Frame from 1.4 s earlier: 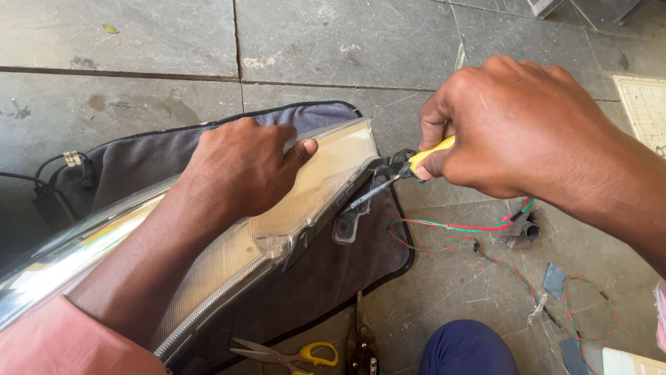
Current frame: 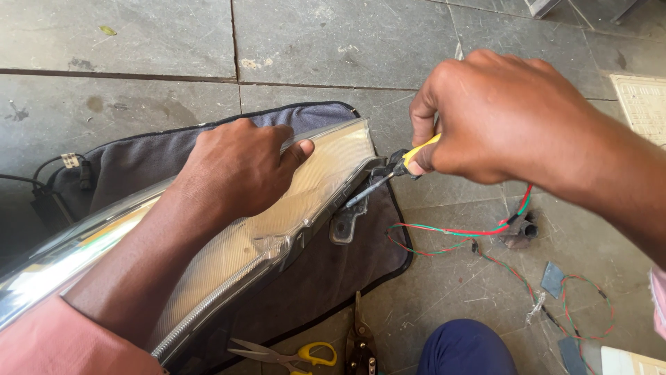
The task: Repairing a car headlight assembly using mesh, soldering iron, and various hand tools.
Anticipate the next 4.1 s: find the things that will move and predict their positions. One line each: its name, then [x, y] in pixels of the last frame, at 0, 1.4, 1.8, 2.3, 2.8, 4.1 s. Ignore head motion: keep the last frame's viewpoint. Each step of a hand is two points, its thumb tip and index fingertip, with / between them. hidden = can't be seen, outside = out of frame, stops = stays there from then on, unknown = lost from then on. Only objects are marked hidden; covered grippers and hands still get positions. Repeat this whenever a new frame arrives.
yellow-handled soldering iron: [413, 157] [416, 163] [418, 164] [454, 290] [354, 328] [349, 326]
car headlight assembly: [224, 255] [221, 254] [219, 253] [232, 250] [249, 241] [245, 245]
left hand: [314, 142]/[281, 154] [313, 144]/[282, 152] [312, 144]/[283, 148] [305, 139]/[282, 138] stops
right hand: [425, 165]/[434, 149] [426, 172]/[434, 158] [428, 172]/[438, 159] [471, 298]/[468, 298] [374, 325]/[355, 340] [364, 320]/[355, 337]

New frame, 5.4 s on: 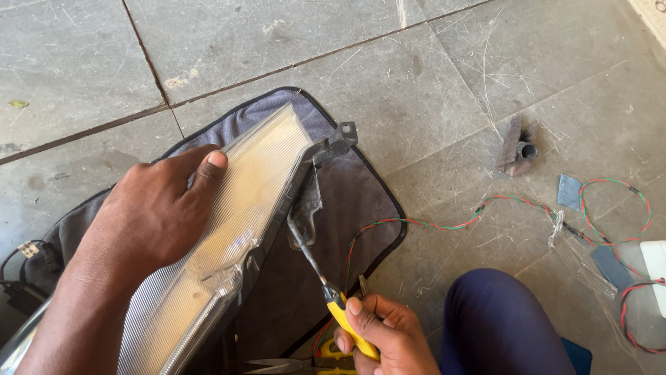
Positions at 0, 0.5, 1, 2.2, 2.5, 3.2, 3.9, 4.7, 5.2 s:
yellow-handled soldering iron: [340, 314] [342, 314] [342, 313] [379, 175] [339, 138] [312, 148] [578, 114] [553, 173] [553, 173]
car headlight assembly: [195, 277] [197, 278] [198, 278] [185, 283] [186, 284] [188, 284] [190, 287] [173, 297] [177, 287]
left hand: [221, 152]/[206, 158] [221, 154]/[207, 159] [221, 153]/[208, 156] [214, 153]/[211, 158] [213, 153]/[212, 160] [214, 154]/[216, 163] [210, 163]/[205, 171] [202, 158]/[200, 162] [211, 154]/[209, 157]
right hand: [354, 305]/[348, 320] [357, 305]/[352, 321] [354, 303]/[346, 316] [396, 173]/[394, 173] [361, 137]/[360, 131] [352, 133]/[344, 130] [601, 123]/[587, 111] [421, 278]/[409, 276] unknown

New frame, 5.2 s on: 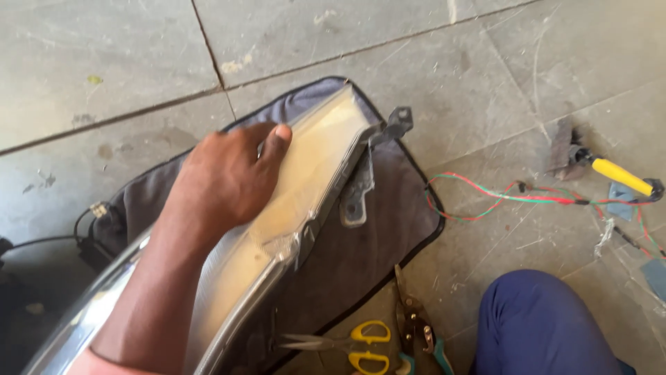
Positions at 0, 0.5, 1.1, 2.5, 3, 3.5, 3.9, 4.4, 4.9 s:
grey-green cloth rag: hidden [319, 331] [345, 242] [336, 242] [350, 230] [337, 241] [339, 232] [344, 252] [345, 226]
car headlight assembly: [241, 248] [248, 248] [257, 251] [252, 251] [252, 253] [252, 255] [256, 247] stops
left hand: [283, 125]/[271, 131] [283, 128]/[269, 128] [294, 140]/[271, 139] [287, 145]/[266, 135] [285, 149]/[264, 138] [286, 148]/[266, 139] [285, 147]/[264, 138] stops

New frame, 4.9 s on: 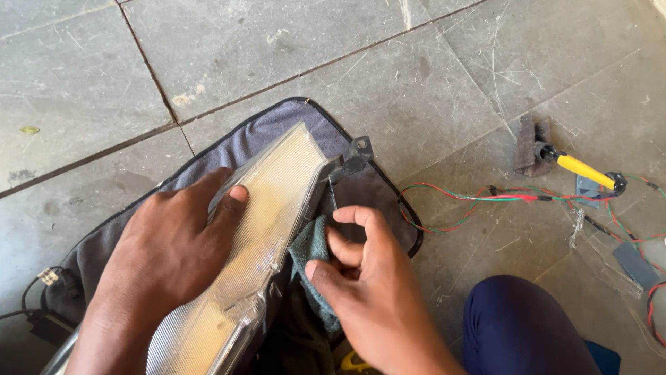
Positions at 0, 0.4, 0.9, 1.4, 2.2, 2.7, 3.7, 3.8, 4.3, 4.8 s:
yellow-handled soldering iron: [574, 167] [574, 167] [574, 167] [574, 167] [574, 167] [574, 167] [574, 167] [574, 167] [574, 167] [611, 201]
grey-green cloth rag: [312, 266] [289, 332] hidden hidden outside outside outside outside hidden hidden
car headlight assembly: [219, 302] [212, 306] [216, 305] [218, 302] [209, 307] [205, 308] [209, 310] [210, 309] [207, 283] [199, 308]
left hand: [239, 187]/[220, 175] [233, 189]/[214, 179] [242, 188]/[221, 177] [250, 191]/[220, 174] [244, 186]/[222, 183] [239, 185]/[218, 182] [239, 191]/[218, 185] [239, 191]/[218, 184] [230, 187]/[215, 181] [225, 189]/[206, 184]
right hand: [317, 268]/[339, 220] [319, 359]/[325, 308] [328, 325]/[333, 242] [342, 299]/[326, 227] [333, 260]/[331, 273] [328, 259]/[326, 266] [326, 252]/[322, 266] [326, 251]/[323, 265] [542, 219]/[565, 213] [628, 208]/[616, 215]

